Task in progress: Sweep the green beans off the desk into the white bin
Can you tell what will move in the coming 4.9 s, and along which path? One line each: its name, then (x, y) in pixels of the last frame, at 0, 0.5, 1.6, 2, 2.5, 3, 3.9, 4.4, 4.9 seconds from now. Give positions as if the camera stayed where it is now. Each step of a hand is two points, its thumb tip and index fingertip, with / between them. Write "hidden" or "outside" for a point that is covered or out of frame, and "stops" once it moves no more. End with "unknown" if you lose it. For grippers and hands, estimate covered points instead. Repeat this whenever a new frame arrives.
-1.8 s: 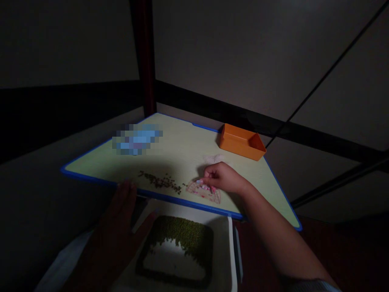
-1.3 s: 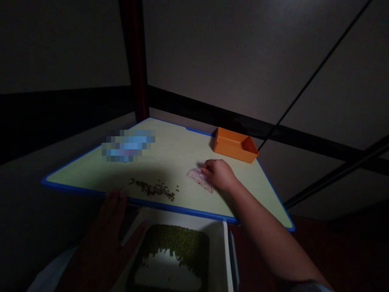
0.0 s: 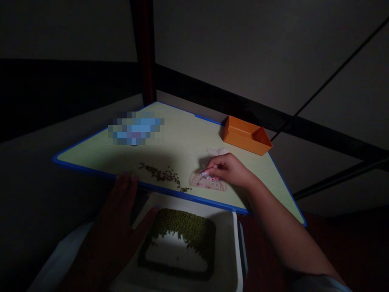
clear pink protractor: (207, 181) (208, 185) (213, 176) (213, 185) (208, 177) (212, 184) (208, 187) (206, 182) (201, 186)
right hand: (204, 174)/(210, 176) (204, 178)/(212, 180) (210, 167)/(219, 171) (209, 177)/(217, 179) (205, 169)/(212, 173) (208, 177)/(216, 178) (203, 179)/(212, 181) (202, 173)/(212, 177) (197, 177)/(205, 181)

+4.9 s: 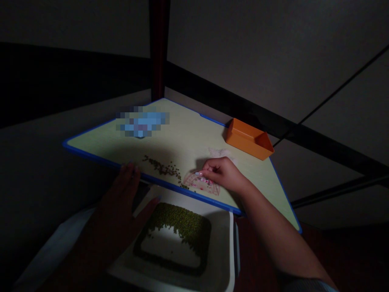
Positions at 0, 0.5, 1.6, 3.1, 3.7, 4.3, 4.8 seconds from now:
right hand: (198, 174)/(205, 179) (199, 179)/(209, 181) (199, 178)/(208, 181) (195, 178)/(203, 181) (197, 177)/(204, 181) (195, 179)/(203, 183) (189, 178)/(197, 183)

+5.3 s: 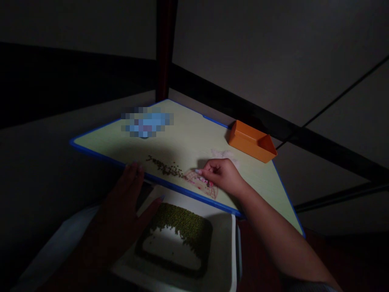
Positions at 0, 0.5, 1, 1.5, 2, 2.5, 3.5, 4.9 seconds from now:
clear pink protractor: (202, 183) (208, 183) (208, 178) (210, 175) (210, 171) (165, 175) (207, 174) (219, 177)
left hand: (158, 202)/(143, 170) (157, 201)/(141, 170) (155, 200)/(141, 170) (154, 199)/(142, 167) (155, 200)/(137, 169) (152, 202)/(135, 170) unknown
right hand: (198, 172)/(205, 179) (203, 174)/(212, 179) (208, 168)/(215, 174) (209, 168)/(216, 172) (210, 160)/(215, 168) (159, 163)/(169, 166) (206, 165)/(213, 170) (217, 167)/(225, 173)

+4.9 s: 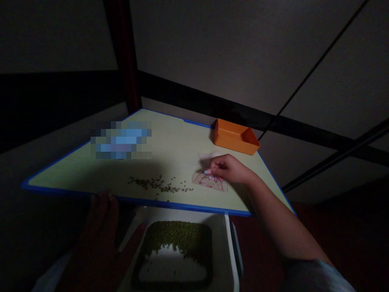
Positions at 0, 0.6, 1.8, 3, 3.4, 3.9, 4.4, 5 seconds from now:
clear pink protractor: (210, 182) (211, 186) (209, 188) (208, 188) (209, 191) (203, 197) (201, 199) (198, 198)
right hand: (206, 173)/(215, 176) (205, 178)/(215, 180) (205, 179)/(214, 182) (203, 180)/(213, 183) (203, 183)/(213, 185) (198, 190)/(208, 190) (196, 192)/(206, 192) (193, 188)/(203, 191)

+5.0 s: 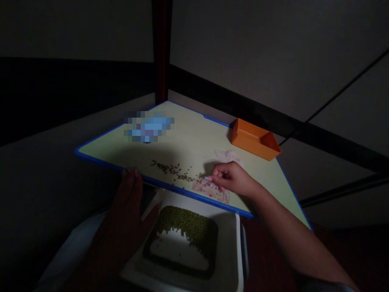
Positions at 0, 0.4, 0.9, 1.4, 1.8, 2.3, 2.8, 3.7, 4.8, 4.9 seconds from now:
clear pink protractor: (211, 191) (201, 187) (200, 184) (199, 182) (196, 183) (196, 182) (196, 178) (196, 179) (190, 178) (190, 179)
left hand: (157, 204)/(140, 173) (149, 203)/(136, 173) (155, 204)/(137, 173) stops
right hand: (208, 180)/(216, 185) (197, 179)/(206, 183) (195, 173)/(204, 179) (196, 171)/(205, 178) (192, 173)/(202, 178) (191, 173)/(201, 177) (193, 167)/(201, 174) (193, 168)/(201, 174) (187, 170)/(195, 174) (186, 170)/(194, 174)

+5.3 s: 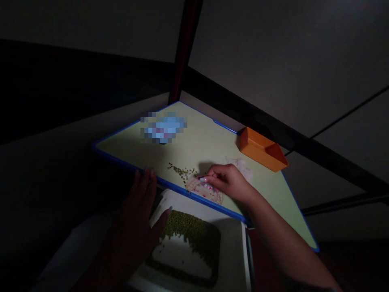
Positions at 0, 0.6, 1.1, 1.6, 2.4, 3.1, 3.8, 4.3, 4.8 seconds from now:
clear pink protractor: (204, 189) (204, 188) (199, 182) (200, 180) (195, 179) (191, 182) (204, 187) (229, 176) (230, 180)
scattered green beans: (184, 173) (184, 174) (181, 172) (181, 173) (181, 172) (179, 170) (185, 171) (192, 174) (192, 174)
left hand: (168, 209)/(154, 176) (164, 209)/(154, 177) (159, 209)/(145, 177) unknown
right hand: (202, 180)/(209, 186) (203, 176)/(209, 183) (198, 171)/(204, 177) (196, 167)/(202, 173) (194, 169)/(199, 174) (188, 173)/(196, 176) (206, 177)/(212, 183) (231, 167)/(236, 173) (228, 170)/(234, 177)

